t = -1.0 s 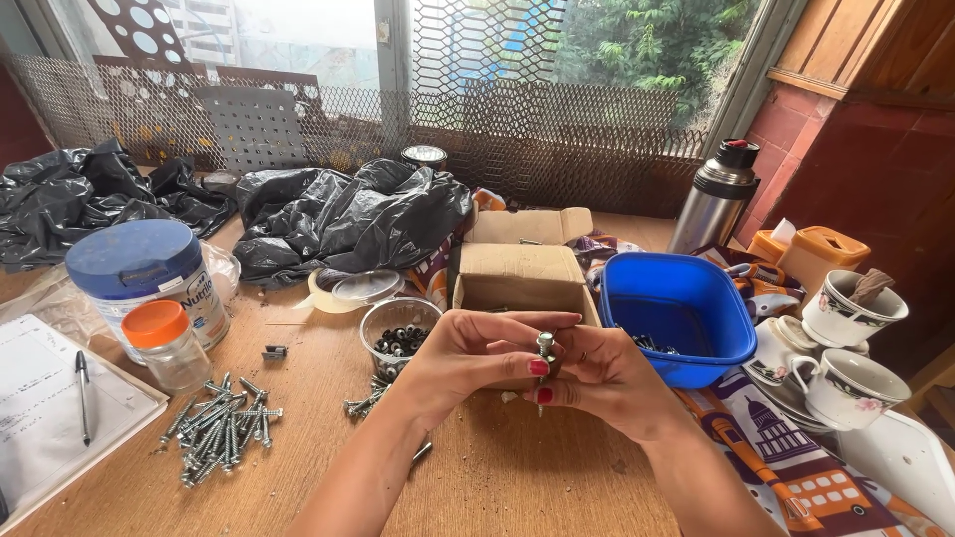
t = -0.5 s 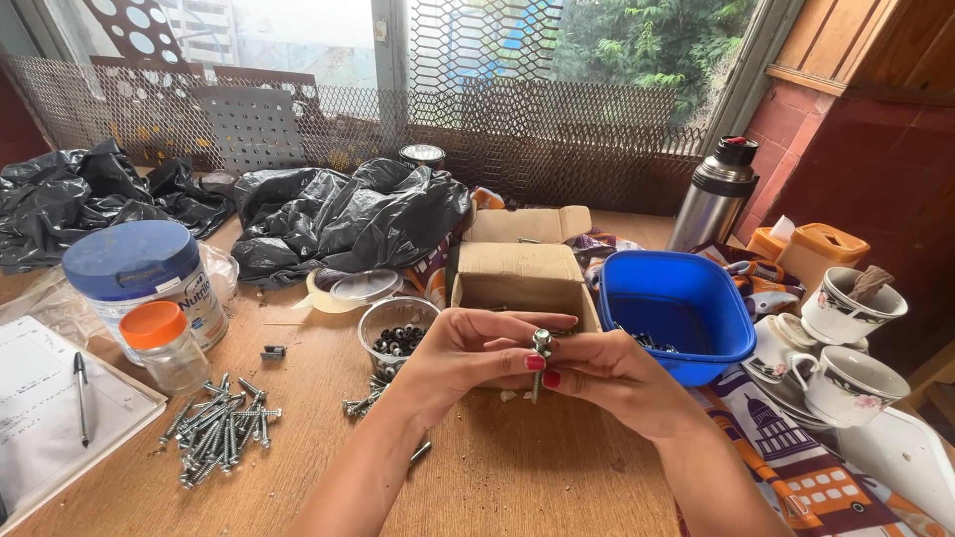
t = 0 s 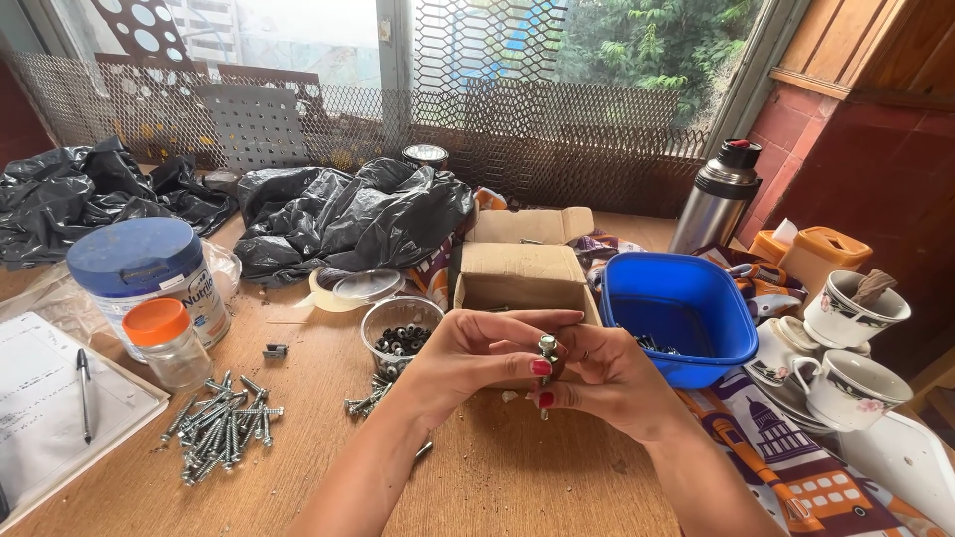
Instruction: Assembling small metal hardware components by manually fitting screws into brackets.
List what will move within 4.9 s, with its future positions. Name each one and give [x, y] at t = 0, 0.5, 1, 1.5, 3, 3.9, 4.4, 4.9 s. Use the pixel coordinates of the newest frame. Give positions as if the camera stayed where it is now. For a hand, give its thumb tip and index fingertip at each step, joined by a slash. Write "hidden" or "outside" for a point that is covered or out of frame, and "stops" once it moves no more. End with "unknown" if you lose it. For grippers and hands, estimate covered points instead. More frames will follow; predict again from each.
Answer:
right hand: [522, 399]/[533, 383] [536, 382]/[517, 373] [529, 399]/[541, 380] [543, 386]/[514, 379] [528, 398]/[543, 379] [531, 398]/[548, 383] [533, 386]/[519, 375] [527, 398]/[540, 380]

